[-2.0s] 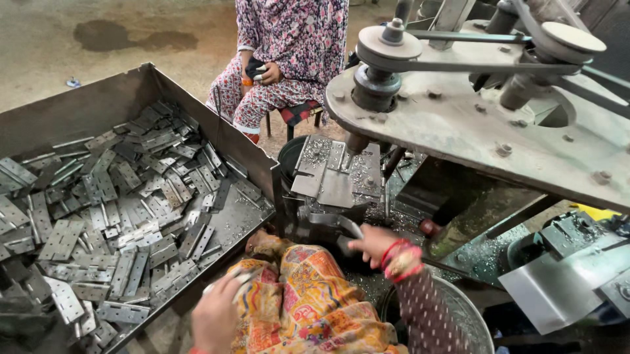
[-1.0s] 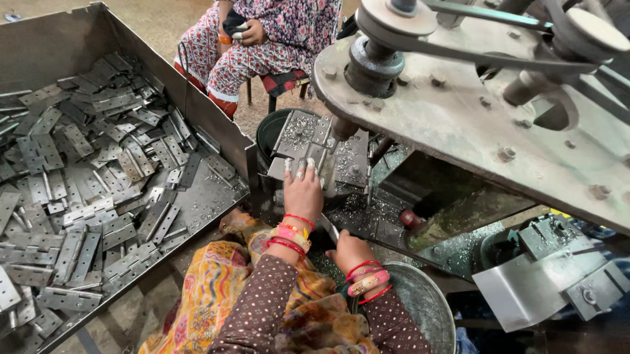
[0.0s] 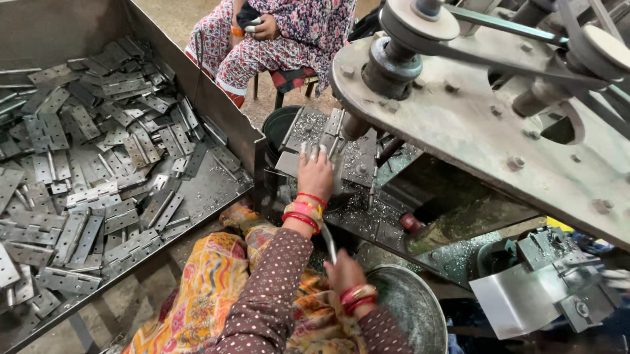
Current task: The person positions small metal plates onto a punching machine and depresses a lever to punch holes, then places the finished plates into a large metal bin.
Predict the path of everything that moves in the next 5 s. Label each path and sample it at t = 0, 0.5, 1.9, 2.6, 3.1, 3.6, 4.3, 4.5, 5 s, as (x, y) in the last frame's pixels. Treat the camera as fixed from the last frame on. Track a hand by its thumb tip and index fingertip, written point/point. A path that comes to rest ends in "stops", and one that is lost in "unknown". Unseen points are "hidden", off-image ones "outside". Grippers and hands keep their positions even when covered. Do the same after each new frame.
curved metal machine lever: (329, 244) (328, 235) (331, 231) (332, 238) (333, 237) (331, 235) (329, 249) stops
steel hinge plate: (328, 140) (322, 136) (323, 168) (321, 165) (318, 154) (318, 152) (324, 139) (322, 141) (315, 138)
left hand: (328, 167)/(325, 160) (322, 161)/(322, 154) (327, 186)/(329, 178) (325, 183)/(321, 166) (325, 170)/(320, 158) (324, 170)/(321, 162) (326, 160)/(325, 151) (324, 166)/(325, 154) (323, 160)/(322, 159)
right hand: (324, 263)/(338, 258) (326, 259)/(340, 255) (337, 238)/(352, 225) (327, 254)/(344, 251) (329, 253)/(344, 250) (328, 258)/(342, 257) (324, 264)/(338, 258) (324, 270)/(336, 266) (321, 267)/(333, 265)

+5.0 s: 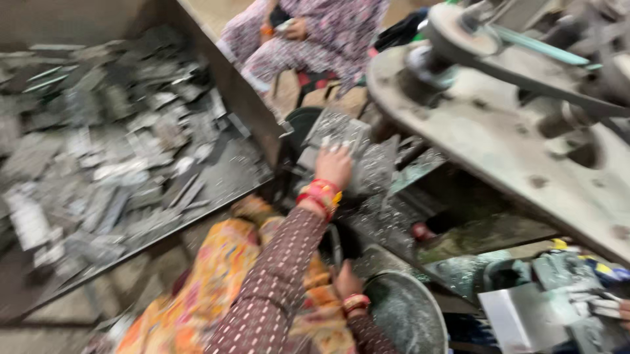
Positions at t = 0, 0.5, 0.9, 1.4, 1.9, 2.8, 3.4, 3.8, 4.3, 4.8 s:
curved metal machine lever: (336, 248) (353, 233) (353, 232) (352, 229) (347, 235) (335, 249) (330, 255) (331, 255) (329, 254) (344, 241)
steel hinge plate: (96, 209) (96, 209) (97, 194) (226, 153) (336, 182) (351, 156) (350, 149) (357, 142) (358, 138) (351, 179)
left hand: (349, 163)/(348, 162) (166, 209)/(163, 199) (108, 207)/(101, 197) (233, 178)/(227, 154) (353, 204)/(339, 181) (345, 177)/(345, 168) (344, 176)/(344, 169) (353, 171)/(354, 164) (351, 164)/(354, 159) (344, 201)/(345, 188)
right hand: (327, 267)/(339, 267) (365, 240)/(377, 231) (366, 241)/(375, 236) (360, 242)/(367, 239) (344, 249)/(359, 245) (330, 267)/(343, 263) (324, 270)/(337, 267) (324, 270)/(336, 268) (326, 269)/(336, 270) (345, 248)/(360, 243)

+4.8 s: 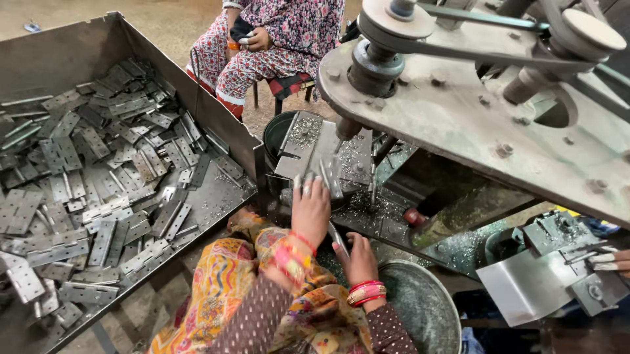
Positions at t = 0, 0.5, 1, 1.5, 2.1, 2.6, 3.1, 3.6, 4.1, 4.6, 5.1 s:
curved metal machine lever: (335, 236) (334, 233) (332, 237) (328, 242) (328, 244) (329, 250) (330, 247) (331, 239) (337, 243) (335, 242) (332, 231)
steel hinge plate: (327, 175) (325, 149) (321, 168) (321, 153) (317, 153) (323, 158) (326, 150) (327, 140) (330, 141) hidden hidden
left hand: (324, 198)/(323, 185) (332, 179)/(331, 175) (322, 188)/(318, 175) (322, 170)/(319, 162) (321, 178)/(320, 173) (321, 179)/(319, 170) (323, 171)/(322, 160) (322, 166)/(322, 157) (329, 168)/(329, 164) (294, 198)/(294, 187) (176, 227)/(160, 222)
right hand: (336, 243)/(351, 235) (337, 246)/(349, 238) (329, 255)/(343, 253) (326, 263)/(338, 262) (327, 265)/(337, 263) (325, 266)/(335, 264) (327, 264)/(339, 261) (328, 261)/(340, 261) (334, 265)/(348, 264) (332, 260)/(348, 262) (350, 245)/(359, 236)

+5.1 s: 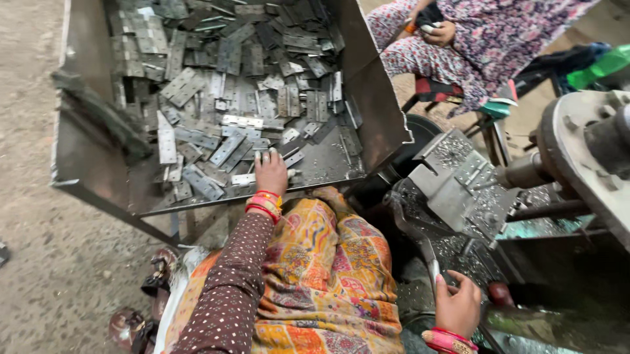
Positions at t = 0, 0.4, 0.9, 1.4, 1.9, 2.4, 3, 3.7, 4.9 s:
curved metal machine lever: (427, 254) (431, 258) (429, 259) (431, 259) (420, 262) (404, 262) (394, 265) (400, 267) (412, 261)
steel hinge plate: (290, 160) (293, 149) (305, 166) (454, 198) (449, 189) (456, 179) (455, 179) (471, 168) (468, 166)
left hand: (289, 169)/(279, 157) (293, 162)/(288, 163) (305, 172)/(306, 169) (444, 223)/(453, 203) (444, 210)/(444, 194) (450, 196)/(446, 187) (441, 201)/(442, 189) (447, 197)/(450, 189) (447, 193)/(451, 187)
right hand: (440, 277)/(453, 274) (440, 279)/(447, 278) (435, 278)/(441, 277) (433, 275)/(441, 275) (411, 274)/(427, 273) (394, 279)/(404, 284) (381, 283)/(395, 285) (389, 285)/(398, 290) (402, 280)/(418, 283)

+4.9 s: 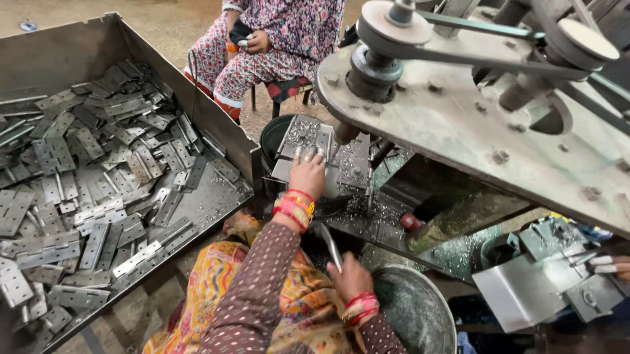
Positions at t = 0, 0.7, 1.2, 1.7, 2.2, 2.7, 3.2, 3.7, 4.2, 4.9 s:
curved metal machine lever: (330, 245) (330, 248) (332, 247) (329, 254) (327, 259) (329, 255) (332, 248) (334, 250) (331, 254) (349, 242)
steel hinge plate: (322, 144) (319, 163) (320, 186) (322, 163) (322, 163) (323, 159) (323, 147) (325, 148) (316, 159) hidden
steel hinge plate: (98, 209) (98, 209) (98, 209) (98, 209) (98, 209) (98, 209) (98, 209) (98, 209) (98, 209) (78, 213)
left hand: (319, 174)/(321, 167) (329, 187)/(327, 180) (324, 204)/(319, 188) (322, 182)/(321, 170) (322, 182)/(318, 168) (323, 178)/(321, 169) (322, 172)/(321, 162) (322, 176)/(322, 167) (321, 183)/(322, 177) (146, 203)/(137, 192)
right hand: (330, 266)/(344, 260) (328, 265)/(340, 250) (328, 268)/(345, 262) (327, 274)/(338, 271) (325, 278)/(337, 271) (327, 274)/(340, 272) (330, 270)/(342, 270) (331, 271)/(345, 272) (326, 274)/(337, 279) (360, 255)/(369, 244)

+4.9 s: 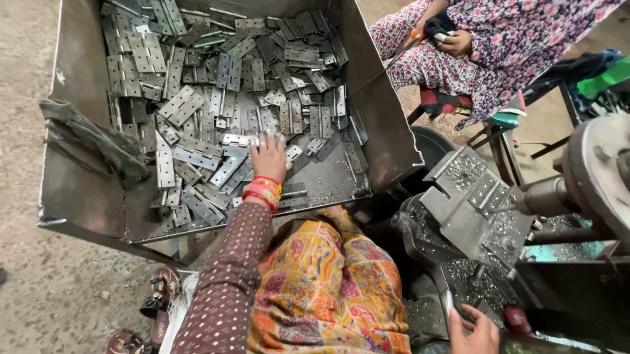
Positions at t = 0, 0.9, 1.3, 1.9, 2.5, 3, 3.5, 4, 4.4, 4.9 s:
curved metal machine lever: (444, 293) (441, 291) (431, 282) (402, 290) (402, 293) (402, 289) (413, 283) (422, 285) stops
steel hinge plate: (244, 141) (389, 195) (493, 244) (490, 222) (495, 214) (500, 202) (505, 193) (506, 204) (508, 272) (514, 246)
left hand: (282, 153)/(279, 140) (359, 195)/(372, 185) (457, 252)/(463, 235) (451, 226)/(453, 215) (460, 222)/(462, 211) (457, 213)/(459, 206) (462, 208)/(464, 201) (455, 222)/(457, 218) (454, 257)/(459, 249) (466, 239)/(468, 226)
right hand: (452, 314)/(466, 309) (438, 305)/(449, 304) (425, 300)/(439, 306) (396, 304)/(410, 304) (395, 305)/(406, 306) (393, 304)/(403, 309) (400, 301)/(412, 306) (410, 305)/(423, 315) stops

